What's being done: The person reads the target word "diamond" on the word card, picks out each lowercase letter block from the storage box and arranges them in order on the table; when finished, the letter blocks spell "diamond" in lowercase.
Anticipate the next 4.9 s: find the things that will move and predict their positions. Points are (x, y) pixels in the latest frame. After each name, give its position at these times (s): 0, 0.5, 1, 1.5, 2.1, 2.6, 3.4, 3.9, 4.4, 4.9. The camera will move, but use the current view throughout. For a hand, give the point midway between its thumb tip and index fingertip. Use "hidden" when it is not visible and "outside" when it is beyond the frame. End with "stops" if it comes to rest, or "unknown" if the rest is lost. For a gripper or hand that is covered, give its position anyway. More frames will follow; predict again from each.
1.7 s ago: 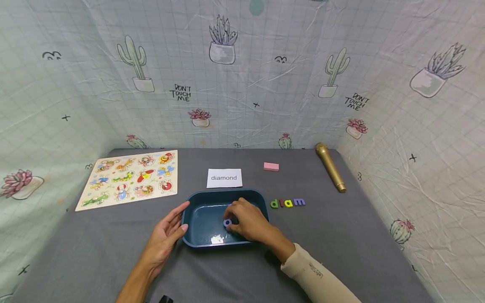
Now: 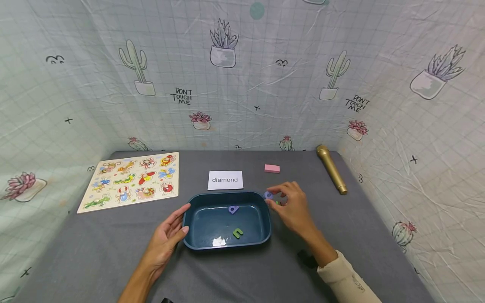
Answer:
purple letter o block: (268, 194) (292, 195) (309, 198) (311, 201) stops
right hand: (266, 196) (290, 196) (307, 199) (310, 201) (309, 204) (304, 195) (261, 202) (241, 216) (232, 222) (233, 230)

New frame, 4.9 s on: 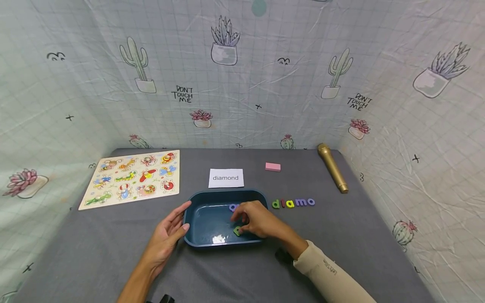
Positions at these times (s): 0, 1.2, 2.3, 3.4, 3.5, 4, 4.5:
green letter n block: (238, 231) (235, 222) (250, 205) (294, 200) (299, 199) (315, 198) (322, 199)
right hand: (233, 228) (231, 224) (248, 208) (293, 203) (297, 202) (313, 200) (320, 201)

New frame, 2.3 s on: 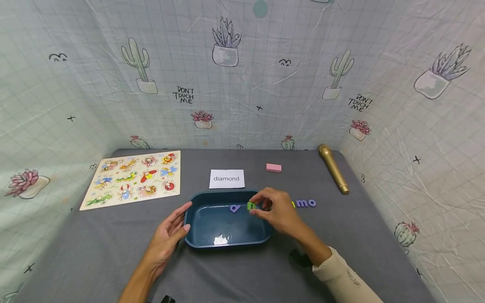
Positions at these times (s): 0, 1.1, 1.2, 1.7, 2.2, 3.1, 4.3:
green letter n block: (251, 205) (295, 201) (300, 200) (316, 199) (323, 199) (322, 202) hidden
right hand: (249, 209) (294, 203) (298, 203) (315, 201) (321, 202) (320, 204) (285, 193)

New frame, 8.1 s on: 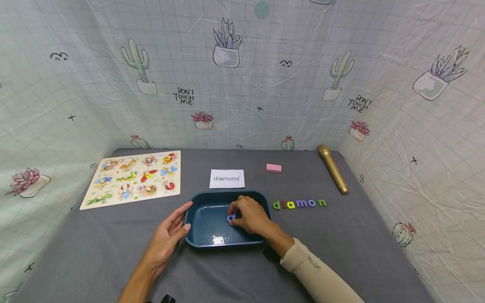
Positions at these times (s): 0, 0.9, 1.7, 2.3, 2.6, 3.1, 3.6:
purple letter d block: (231, 218) (244, 206) (280, 199) (305, 199) (315, 200) (325, 200) hidden
right hand: (227, 220) (241, 209) (276, 201) (302, 201) (313, 202) (323, 202) unknown

